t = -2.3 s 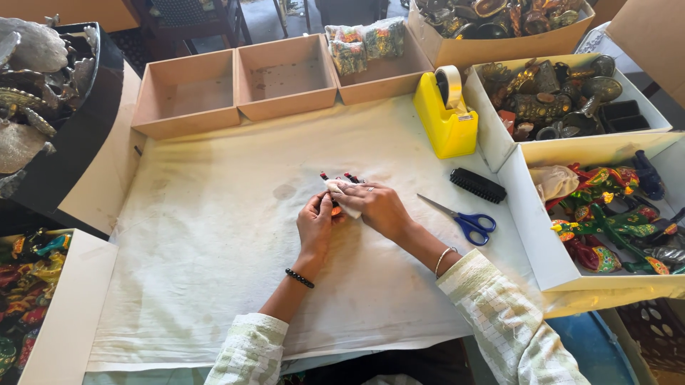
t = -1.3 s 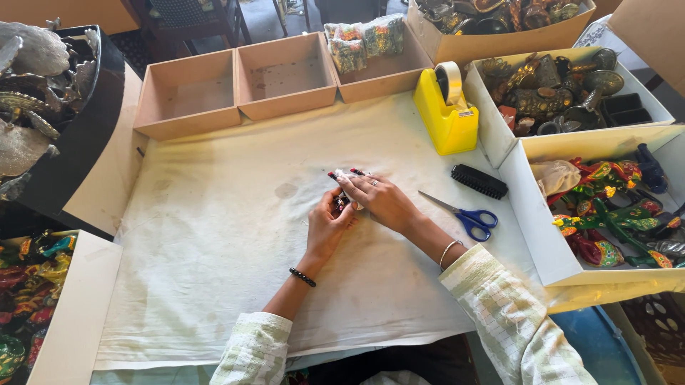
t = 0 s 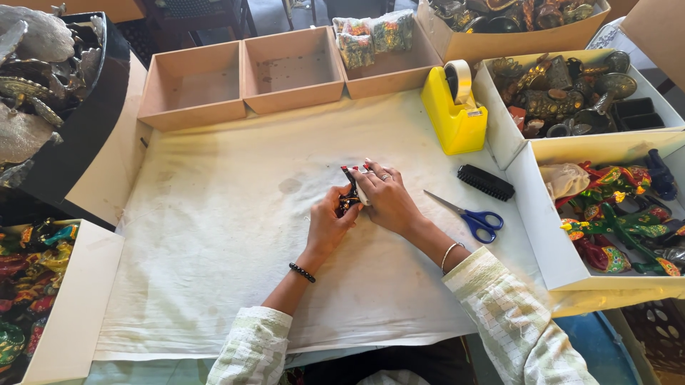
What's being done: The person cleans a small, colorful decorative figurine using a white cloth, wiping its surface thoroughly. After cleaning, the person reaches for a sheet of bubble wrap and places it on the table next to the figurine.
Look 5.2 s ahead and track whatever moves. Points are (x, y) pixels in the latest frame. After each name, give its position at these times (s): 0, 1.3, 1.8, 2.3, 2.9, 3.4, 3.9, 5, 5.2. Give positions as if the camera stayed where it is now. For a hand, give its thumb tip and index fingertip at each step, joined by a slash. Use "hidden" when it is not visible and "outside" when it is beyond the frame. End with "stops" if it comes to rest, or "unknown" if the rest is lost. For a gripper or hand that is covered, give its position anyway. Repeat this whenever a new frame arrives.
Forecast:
left hand: (360, 204)/(352, 191) (363, 208)/(353, 183) (362, 202)/(347, 183) (363, 207)/(349, 184) (359, 201)/(350, 183) (360, 205)/(353, 183) (363, 205)/(352, 181) (361, 204)/(353, 181) (349, 194)/(338, 178)

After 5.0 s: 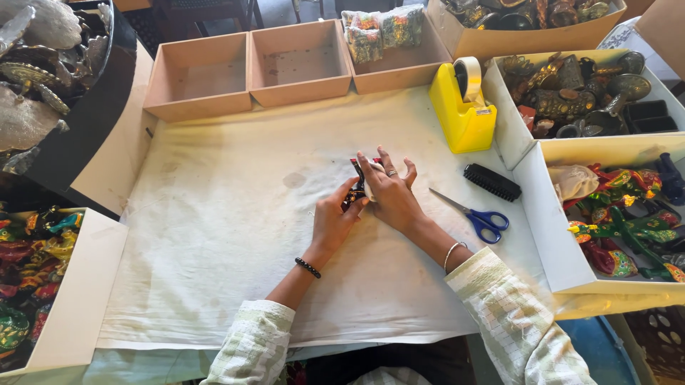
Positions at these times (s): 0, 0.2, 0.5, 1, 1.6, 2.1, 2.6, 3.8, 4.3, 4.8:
painted black and red horse figurine: (356, 189) (347, 185) (353, 186) (356, 190) (344, 190) (353, 190) (374, 187) (371, 194) stops
white wiping cloth: (371, 182) (367, 181) (372, 174) (372, 177) (356, 174) (357, 179) (414, 152) (387, 174) stops
left hand: (367, 200)/(359, 177) (356, 190)/(344, 173) (361, 195)/(341, 167) (364, 200)/(343, 162) (355, 195)/(349, 185) (360, 198)/(354, 196) (355, 193)/(355, 184) (362, 206)/(355, 184) stops
right hand: (371, 199)/(361, 154) (365, 192)/(353, 170) (366, 198)/(358, 159) (369, 198)/(362, 156) (360, 205)/(340, 174) (363, 196)/(341, 176) (409, 145)/(402, 138) (384, 182)/(380, 177) stops

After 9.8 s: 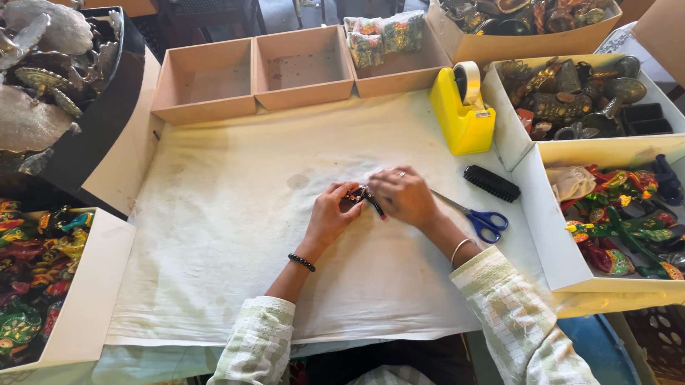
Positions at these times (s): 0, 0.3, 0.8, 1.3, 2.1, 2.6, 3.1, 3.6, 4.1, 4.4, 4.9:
painted black and red horse figurine: (362, 196) (363, 194) (364, 195) (360, 195) (370, 192) (338, 171) (361, 199) (374, 193) (374, 200) (363, 203) (371, 194)
white wiping cloth: (374, 178) (376, 173) (375, 174) (372, 176) (378, 170) (383, 153) (361, 180) (425, 152) stops
black brush: (492, 183) (492, 183) (492, 183) (492, 183) (492, 183) (492, 183) (492, 183) (477, 175) hidden hidden hidden
left hand: (361, 205)/(355, 185) (361, 205)/(355, 185) (361, 205)/(356, 185) (362, 205)/(355, 185) (358, 204)/(351, 181) (326, 188)/(317, 165) (351, 204)/(359, 184) (342, 205)/(356, 194) (360, 210)/(357, 177) (358, 207)/(332, 157) (367, 209)/(349, 167)
right hand: (374, 192)/(369, 185) (378, 188)/(372, 180) (374, 188)/(370, 181) (372, 191)/(367, 184) (380, 174)/(375, 173) (386, 167)/(382, 158) (368, 183)/(361, 177) (467, 167)/(482, 159) (395, 180)/(380, 169) (366, 199)/(347, 190) (396, 218)/(376, 215)

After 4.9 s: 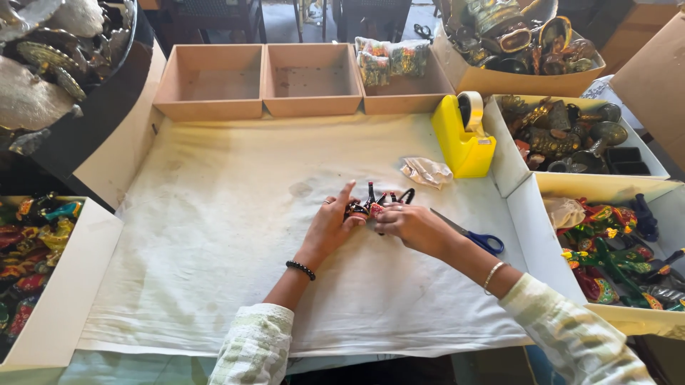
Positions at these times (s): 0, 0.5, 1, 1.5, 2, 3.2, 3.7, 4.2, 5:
painted black and red horse figurine: (371, 206) (364, 198) (367, 201) (366, 193) (372, 201) (368, 194) stops
white wiping cloth: (426, 171) (422, 170) (428, 167) (353, 195) (388, 175) (360, 213) (469, 145) (431, 181) (431, 181)
left hand: (366, 221)/(351, 179) (369, 223)/(348, 183) (368, 223)/(353, 186) (364, 219)/(346, 174) (371, 222)/(358, 183) (367, 224)/(351, 176) (272, 298)/(272, 261) outside outside
right hand: (395, 231)/(376, 228) (432, 197)/(427, 170) (438, 171)/(429, 164) (363, 215)/(353, 198) (403, 192)/(392, 178) (376, 223)/(366, 215) (474, 153)/(479, 142) (489, 173)/(531, 158) outside

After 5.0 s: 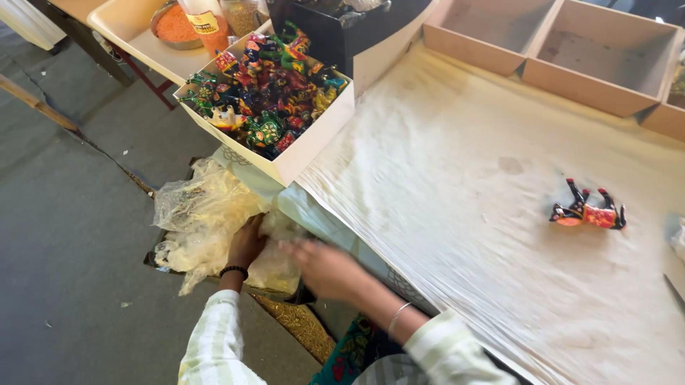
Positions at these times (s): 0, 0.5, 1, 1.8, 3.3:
sheet of bubble wrap: hidden (279, 270) (276, 274) (288, 269) (217, 263)
left hand: (270, 239)/(265, 212) (269, 236)/(264, 229) (290, 258)/(272, 225) (298, 245)/(280, 223) (186, 200)/(183, 205)
right hand: (310, 268)/(294, 249) (309, 293)/(305, 289) (281, 267)/(303, 281) (304, 274)/(301, 265) (289, 305)/(286, 223)

